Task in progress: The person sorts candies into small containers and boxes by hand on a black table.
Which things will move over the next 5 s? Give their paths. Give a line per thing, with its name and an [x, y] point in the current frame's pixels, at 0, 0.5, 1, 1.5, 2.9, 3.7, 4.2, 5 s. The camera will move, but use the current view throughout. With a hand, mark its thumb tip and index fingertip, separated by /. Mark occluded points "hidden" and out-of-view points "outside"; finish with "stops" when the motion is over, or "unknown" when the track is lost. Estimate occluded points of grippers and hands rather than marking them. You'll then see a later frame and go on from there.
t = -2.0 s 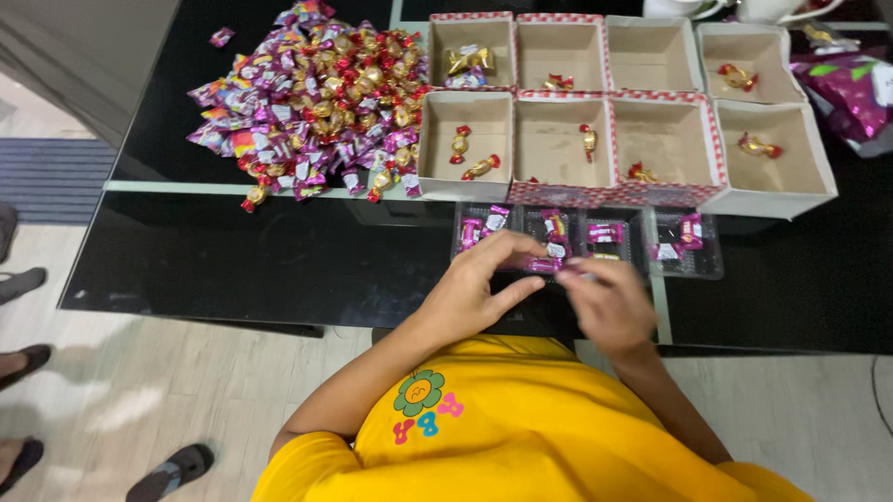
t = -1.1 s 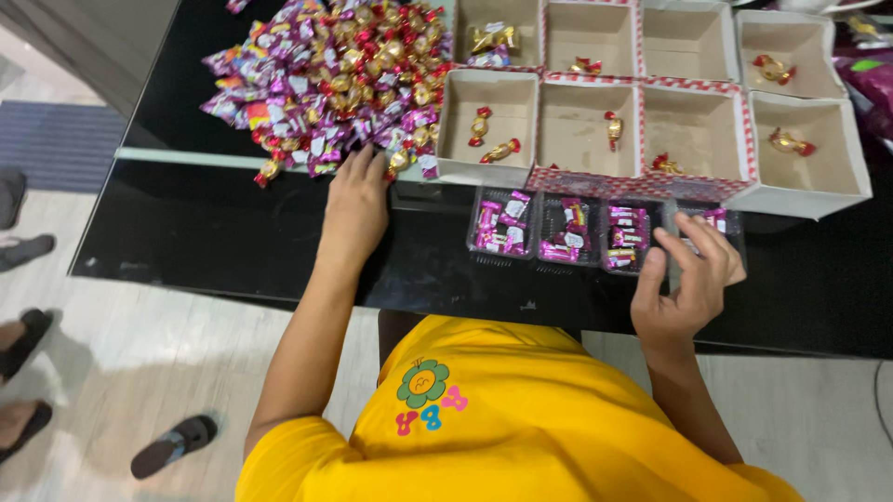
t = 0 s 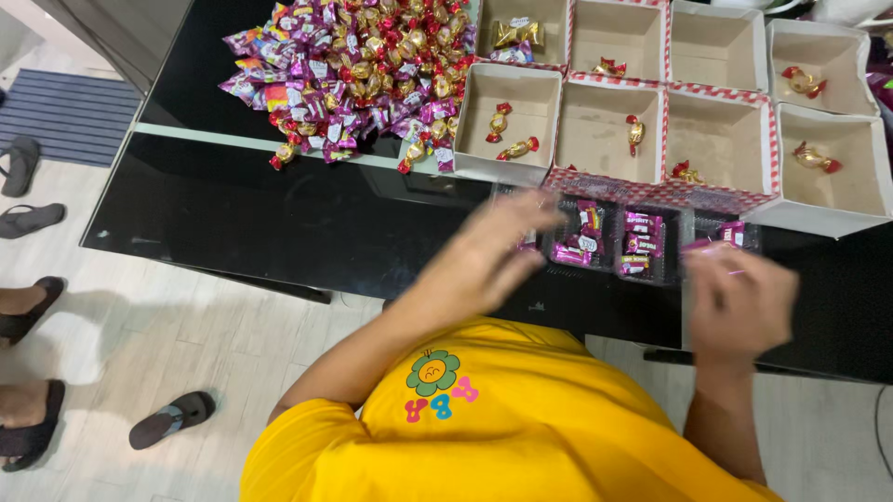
purple candy with white label: [705, 250] [731, 269] stops
gold candy with red ends: [413, 152] [433, 144] [451, 137] [523, 113] stops
gold candy with red ends: hidden hidden hidden [433, 132] [634, 129] [623, 169] stops
gold candy with red ends: hidden hidden hidden hidden hidden [501, 67] [676, 133] [726, 163]
left hand: [535, 262]/[555, 219] [423, 179]/[428, 156] [458, 154]/[453, 139] [409, 143]/[429, 110] [449, 106]/[448, 76] [512, 87]/[503, 50] [624, 150]/[639, 113] [453, 92]/[468, 71]
right hand: [697, 264]/[702, 260] [742, 261]/[756, 251] [758, 268]/[756, 256] [765, 264]/[763, 255] [634, 141]/[642, 122] [633, 136]/[645, 102] [676, 145]/[676, 121] [738, 128]/[746, 118]

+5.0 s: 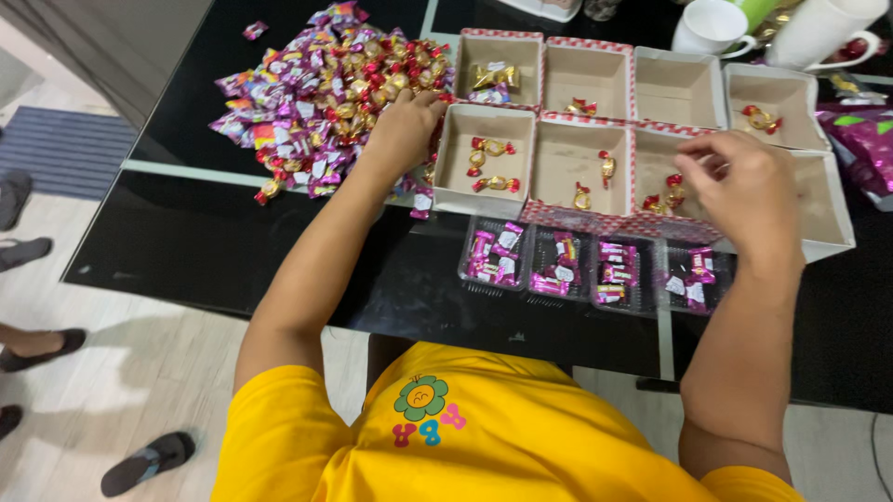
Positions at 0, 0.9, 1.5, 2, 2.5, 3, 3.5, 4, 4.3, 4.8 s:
gold candy with red ends: hidden hidden [659, 156] [795, 178] hidden hidden hidden hidden hidden hidden
gold candy with red ends: hidden hidden [625, 136] [590, 61] [686, 141] [809, 111] [783, 114] [760, 117] stops
gold candy with red ends: hidden hidden hidden hidden hidden hidden hidden [444, 53] [586, 53] [669, 73]
gold candy with red ends: hidden hidden hidden hidden hidden hidden hidden hidden [566, 43] [590, 18]
left hand: [428, 127]/[442, 109] [413, 124]/[418, 111] [649, 147]/[667, 124] [605, 68]/[609, 52] [681, 143]/[676, 116] [532, 84]/[537, 60] [404, 105]/[416, 93] [464, 63]/[461, 44] [592, 37]/[582, 25] [607, 22]/[589, 12]
right hand: [680, 160]/[686, 152] [673, 155]/[676, 150] [635, 171]/[635, 130] [796, 160]/[804, 153] [724, 167]/[740, 119] [796, 118]/[799, 103] [765, 99]/[777, 78] [615, 76]/[612, 49] [574, 75]/[579, 39] [674, 68]/[681, 59]

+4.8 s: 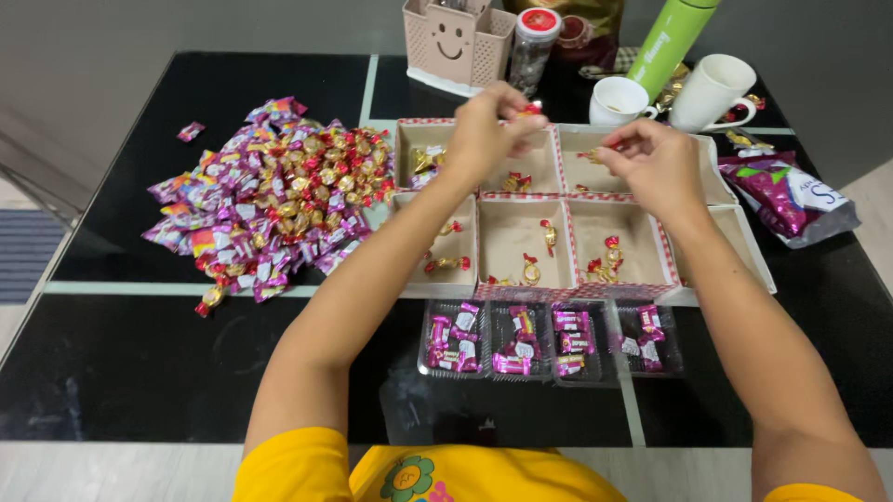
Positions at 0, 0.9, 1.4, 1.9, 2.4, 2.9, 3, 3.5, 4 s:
gold candy with red ends: [597, 155] [586, 162] stops
gold candy with red ends: [525, 113] [514, 184] [514, 184] hidden hidden hidden hidden hidden hidden
purple and orange candy packet: [441, 179] [441, 179] [441, 179] [415, 172] [388, 164] [359, 155] [369, 145] [401, 163] [433, 181]
left hand: [541, 121]/[525, 112] [513, 157]/[518, 146] [273, 135]/[248, 97] [256, 187]/[258, 174] [283, 203]/[282, 190] [277, 208]/[276, 191] [277, 206]/[276, 192] [293, 208]/[259, 169] [302, 260]/[285, 198]
right hand: [602, 155]/[606, 147] [633, 167]/[625, 161] [616, 170]/[611, 151] [388, 159]/[379, 151] [391, 179]/[381, 162] [381, 165]/[375, 133] [391, 153]/[383, 126] [392, 150]/[391, 118] [306, 205]/[293, 175]

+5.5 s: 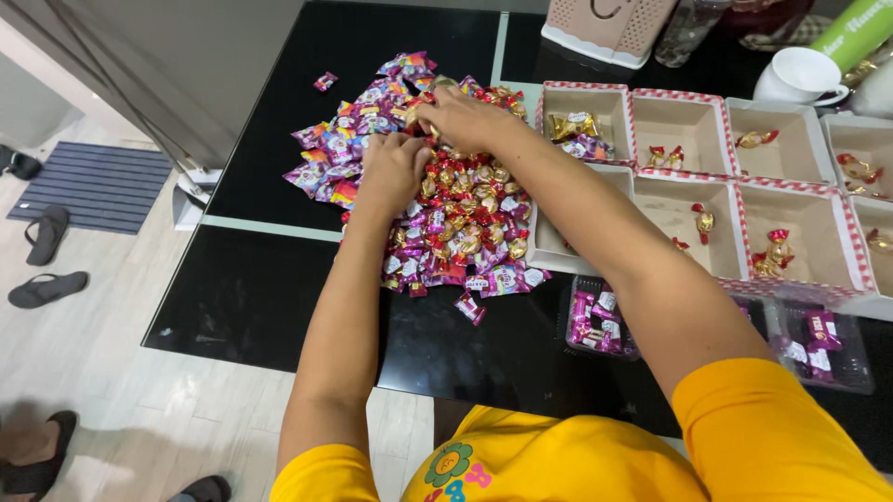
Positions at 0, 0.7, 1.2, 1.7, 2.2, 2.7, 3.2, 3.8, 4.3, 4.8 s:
gold candy with red ends: hidden [500, 181] [557, 237] stops
bunch of gold candies with red ends: [435, 112] [541, 133] [680, 195] [694, 225] [817, 207] outside [870, 246] hidden hidden hidden
gold candy with red ends: hidden hidden hidden hidden hidden hidden hidden hidden [457, 154] [632, 126]
left hand: [428, 151]/[424, 142] [516, 219]/[526, 195] [548, 244]/[559, 224] [543, 233]/[554, 220] [539, 233]/[548, 219] [539, 233]/[547, 218] [526, 230]/[532, 211] [462, 188]/[464, 170] [458, 199]/[465, 183] [475, 180]/[471, 162]
right hand: [442, 134]/[427, 123] [545, 136]/[542, 132] [675, 204]/[672, 200] [696, 226]/[687, 224] [810, 207]/[799, 194] [890, 212]/[883, 187] [882, 241]/outside [531, 194]/[521, 179] [490, 170]/[469, 171] [637, 139]/[642, 115]

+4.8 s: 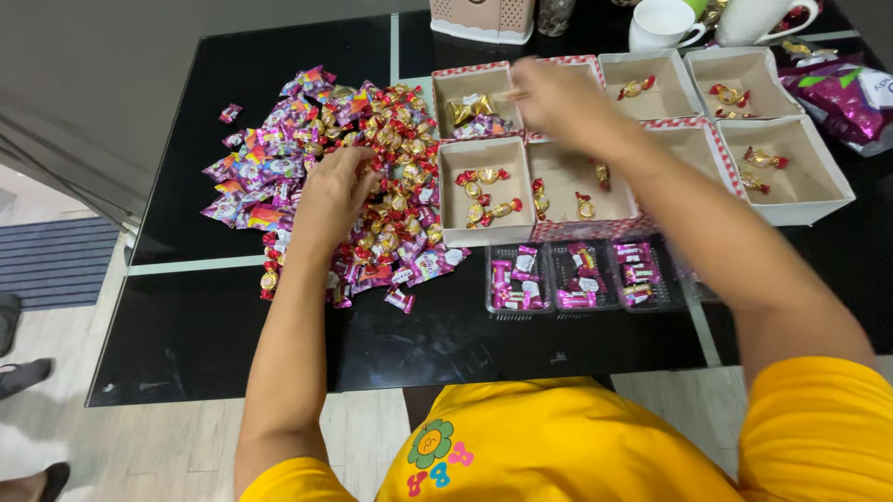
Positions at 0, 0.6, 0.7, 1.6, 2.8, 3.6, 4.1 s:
gold candy with red ends: [513, 95] [631, 121] stops
gold candy with red ends: [368, 166] [579, 108] [587, 104] [536, 122] stops
gold candy with red ends: hidden hidden hidden [437, 230] [623, 187] [724, 116] [724, 116]
left hand: [376, 174]/[367, 157] [575, 117]/[566, 96] [584, 112]/[579, 91] [433, 241]/[429, 229] [610, 196]/[603, 166] [301, 215]/[288, 202] [416, 236]/[411, 209]
right hand: [521, 106]/[522, 82] [697, 106]/[700, 70] [706, 119]/[711, 84] unknown

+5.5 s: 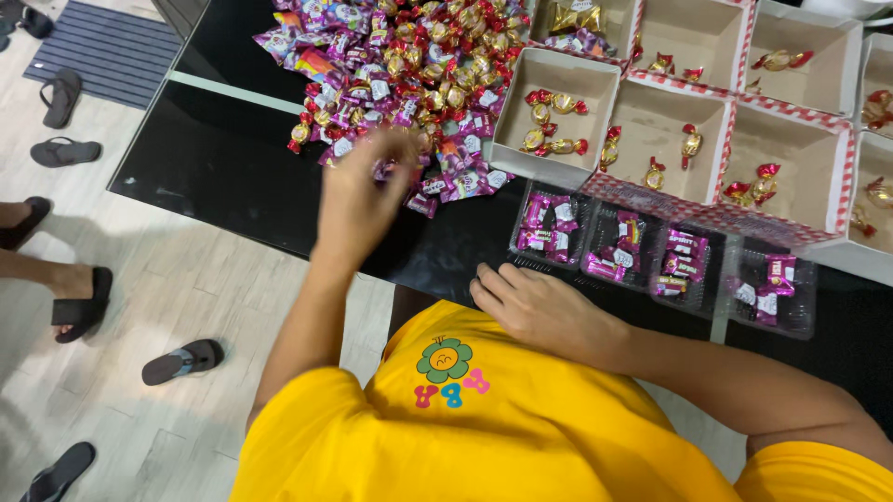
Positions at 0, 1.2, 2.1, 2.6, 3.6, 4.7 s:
purple wrapped candy: [386, 169] [508, 185] hidden hidden hidden hidden
purple candy with white label: hidden hidden [422, 211] [433, 209] [430, 196] [553, 186]
purple candy with white label: hidden hidden [494, 189] hidden hidden [663, 214]
left hand: [412, 165]/[412, 143] [493, 194]/[493, 177] [396, 198]/[393, 184] [430, 227]/[445, 187] [452, 191]/[447, 179] [567, 194]/[564, 179]
right hand: [505, 310]/[479, 281] [508, 245]/[516, 199] [541, 84]/[536, 61] [493, 206]/[483, 192] [476, 206]/[471, 174] [658, 231]/[666, 213]

